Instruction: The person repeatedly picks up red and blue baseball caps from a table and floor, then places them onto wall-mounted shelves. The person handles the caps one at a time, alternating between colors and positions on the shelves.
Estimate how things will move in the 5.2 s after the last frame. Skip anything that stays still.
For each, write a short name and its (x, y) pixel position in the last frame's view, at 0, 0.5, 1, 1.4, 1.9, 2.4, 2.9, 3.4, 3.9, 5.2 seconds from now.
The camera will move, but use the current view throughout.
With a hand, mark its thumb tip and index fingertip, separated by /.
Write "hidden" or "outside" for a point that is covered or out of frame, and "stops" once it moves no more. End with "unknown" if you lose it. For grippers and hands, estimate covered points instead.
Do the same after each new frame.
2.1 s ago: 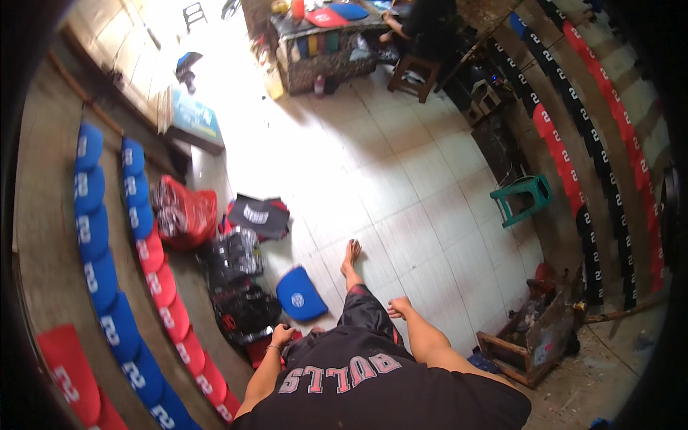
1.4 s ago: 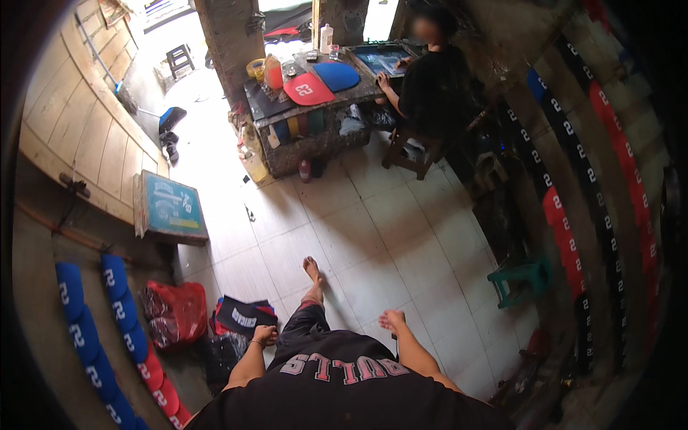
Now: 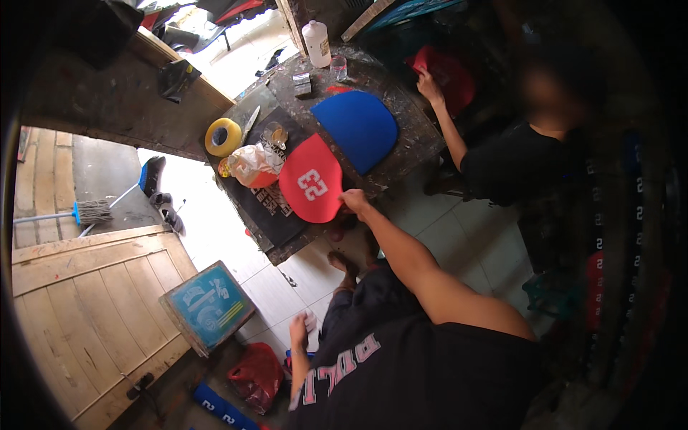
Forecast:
red cap panel printed 23: (312, 182) (321, 272) (303, 247) (269, 269) (297, 293) (330, 370) (439, 401) (431, 424) outside outside
red cap panel printed 23: (444, 77) (444, 77) (444, 77) (344, 138) (348, 135) (211, 250) outside outside (270, 416) outside
left hand: (303, 314)/(310, 314) (303, 232)/(312, 248) (267, 258)/(275, 254) (251, 283)/(245, 274) (298, 328)/(280, 320) (352, 384)/(336, 387) (451, 395)/(447, 402) (442, 424)/(444, 423) outside outside
right hand: (339, 198)/(340, 200) (348, 289)/(344, 287) (355, 279)/(352, 277) (365, 153)/(366, 158) (368, 134)/(368, 134) (241, 234)/(236, 236) (269, 418)/(259, 422) outside (249, 403)/(244, 400) outside

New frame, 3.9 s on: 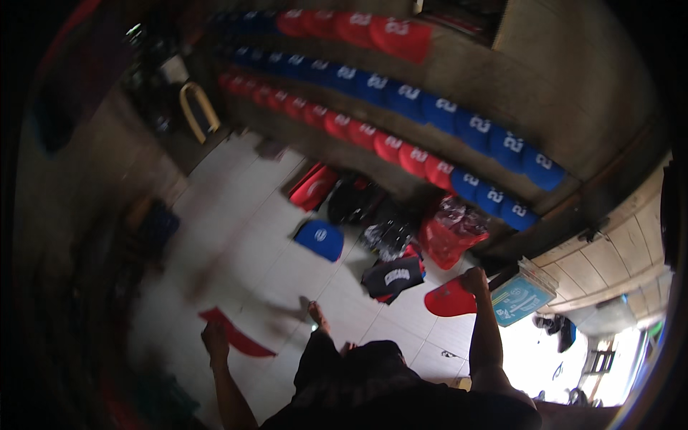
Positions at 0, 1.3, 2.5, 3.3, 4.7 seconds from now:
red cap panel printed 23: (238, 334) (277, 177) (292, 151) (462, 69) (477, 69)
red cap panel printed 23: (451, 298) (433, 38) (424, 34) stops
left hand: (219, 325)/(217, 325) (264, 162)/(259, 153) (263, 144)/(260, 135) (341, 160)/(341, 161) (342, 213)/(345, 209)
right hand: (462, 273)/(466, 271) (467, 45)/(473, 38) (327, 138)/(328, 136) (490, 68)/(489, 68) (341, 352)/(340, 355)

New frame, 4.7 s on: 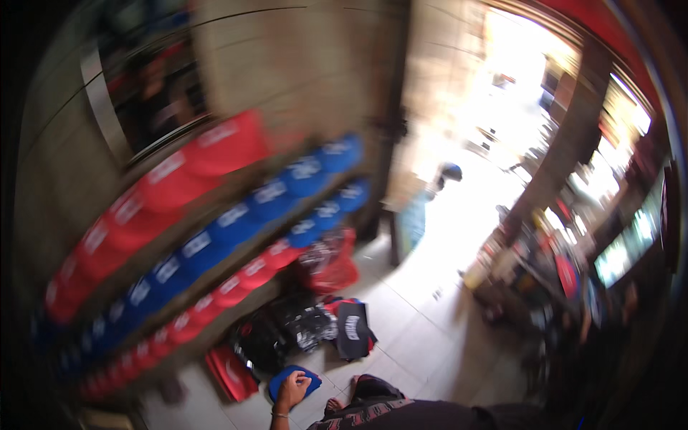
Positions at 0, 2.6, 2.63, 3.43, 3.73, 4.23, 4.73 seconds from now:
red cap panel printed 23: (566, 275) (581, 252) (581, 252) (555, 251) (527, 245) (509, 265) (495, 277)
left hand: (311, 380)/(304, 374) (537, 257)/(533, 256) (539, 252)/(537, 251) (550, 232)/(548, 230) (545, 228)/(542, 227) (537, 248)/(532, 240) (516, 262)/(510, 255)
right hand: (428, 395)/(430, 395) (572, 271)/(572, 272) (571, 271)/(571, 272) (550, 284)/(547, 285) (549, 294)/(546, 294) (555, 304)/(552, 307) (576, 279)/(577, 279)

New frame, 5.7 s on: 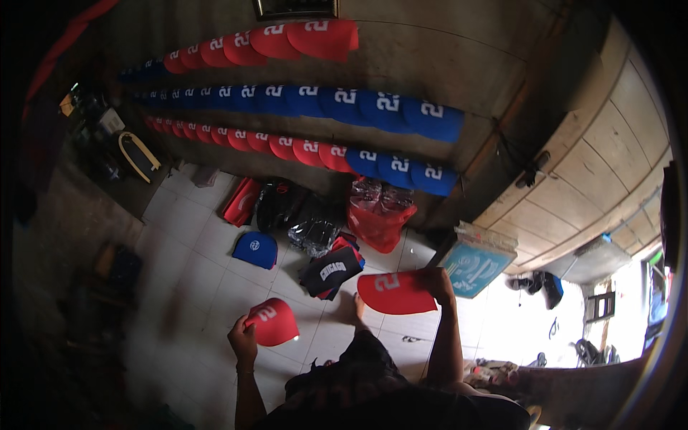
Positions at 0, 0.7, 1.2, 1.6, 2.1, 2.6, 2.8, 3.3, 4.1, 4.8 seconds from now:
red cap panel printed 23: (272, 321) (289, 245) (292, 257) (307, 248) (300, 263) (406, 19) (420, 19) (426, 32) (455, 60) hidden
red cap panel printed 23: (397, 291) (375, 23) (372, 40) (368, 39) (368, 39) (368, 39) (368, 39) (368, 39) (368, 39) hidden
left hand: (254, 323)/(247, 314) (273, 249)/(265, 241) (274, 257)/(265, 255) (284, 256)/(278, 247) (265, 280)/(258, 271) (295, 249)/(294, 245) (312, 224)/(311, 222) (324, 215)/(321, 215) (399, 266)/(373, 264) (438, 416)/(410, 411)
right hand: (418, 280)/(416, 277) (399, 23)/(402, 19) (402, 37)/(410, 30) (334, 215)/(335, 213) (319, 242)/(318, 236) (458, 56)/(458, 50) (458, 42)/(462, 33) (455, 53)/(461, 40) (403, 305)/(393, 317) outside

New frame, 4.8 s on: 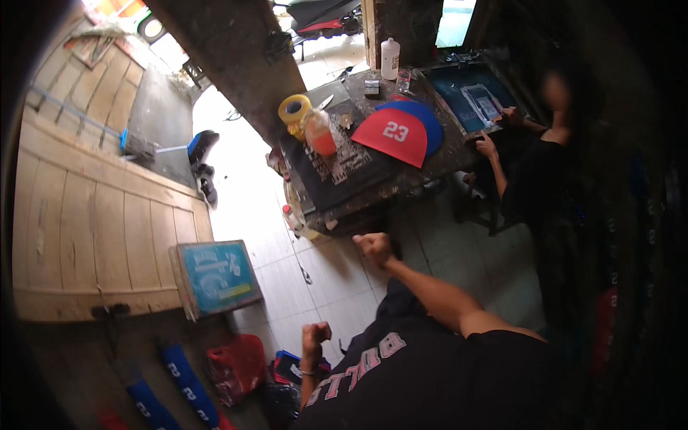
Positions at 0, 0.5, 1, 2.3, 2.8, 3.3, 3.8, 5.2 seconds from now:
red cap panel printed 23: (392, 135) (392, 135) (408, 129) (340, 201) (330, 217) (330, 227) (324, 233) (278, 427)
red cap panel printed 23: hidden hidden (396, 137) (396, 137) (396, 137) (421, 152) (394, 115) (94, 393)
left hand: (310, 320)/(327, 336) (329, 340)/(342, 349) (329, 247)/(335, 251) (313, 193)/(309, 188) (312, 234)/(301, 226) (310, 243)/(297, 237) (316, 252)/(303, 249) outside
right hand: (355, 236)/(367, 248) (392, 164)/(391, 167) (400, 140)/(400, 137) (368, 183)/(364, 185) (400, 179)/(396, 181) (423, 173)/(425, 180) (408, 121)/(405, 115) (81, 360)/(80, 362)

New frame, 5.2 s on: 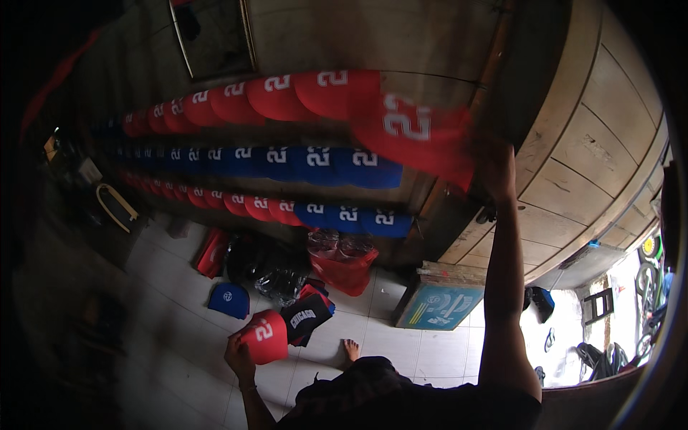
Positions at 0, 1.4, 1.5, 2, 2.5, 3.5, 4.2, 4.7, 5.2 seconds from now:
red cap panel printed 23: (263, 335) (194, 325) (174, 327) (137, 298) (114, 199) (94, 101) (97, 100) hidden hidden
red cap panel printed 23: (414, 129) (417, 98) stops
left hand: (245, 341)/(240, 336) (173, 351)/(165, 349) (152, 346)/(145, 344) (114, 307)/(112, 305) (133, 321)/(136, 323) (117, 239)/(118, 241) (126, 213)/(126, 216) (142, 221)/(142, 223) (147, 277)/(155, 275)
right hand: (468, 145)/(463, 135) (201, 296)/(188, 283) (181, 300)/(171, 293) (141, 278)/(144, 277) (113, 188)/(115, 186) (97, 91)/(97, 83) (111, 118)/(111, 109) (118, 302)/(119, 302) (133, 303)/(135, 307)

